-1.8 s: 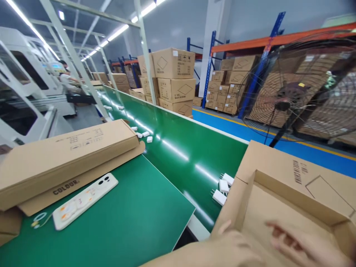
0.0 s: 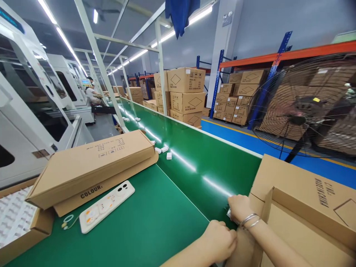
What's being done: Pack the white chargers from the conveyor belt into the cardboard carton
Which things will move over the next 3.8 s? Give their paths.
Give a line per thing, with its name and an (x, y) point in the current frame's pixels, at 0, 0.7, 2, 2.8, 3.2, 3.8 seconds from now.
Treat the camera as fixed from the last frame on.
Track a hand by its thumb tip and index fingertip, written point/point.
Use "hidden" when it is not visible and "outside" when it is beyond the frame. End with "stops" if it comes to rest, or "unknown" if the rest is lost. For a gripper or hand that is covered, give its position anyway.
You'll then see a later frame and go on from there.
bunch of white chargers: (230, 212) (220, 201) (216, 201) (223, 210) outside outside
left hand: (236, 243)/(230, 242) (235, 242)/(229, 242) (235, 245)/(229, 243) (233, 245)/(229, 242) (234, 238)/(232, 242) (269, 261)/(259, 233)
right hand: (233, 216)/(232, 208) (219, 209)/(219, 200) (214, 205)/(215, 198) (219, 202)/(217, 203) (291, 248)/(285, 258) outside

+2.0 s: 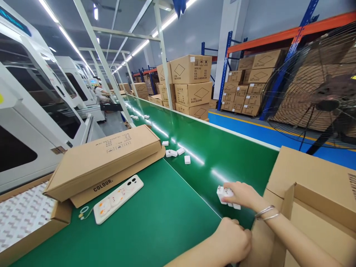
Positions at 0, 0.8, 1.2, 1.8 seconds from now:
bunch of white chargers: (228, 197) (236, 207) outside outside
left hand: (250, 244)/(243, 241) (248, 244)/(243, 240) (249, 237)/(247, 241) (292, 265)/(279, 233)
right hand: (225, 201)/(226, 194) (231, 198)/(229, 199) (325, 257)/outside outside

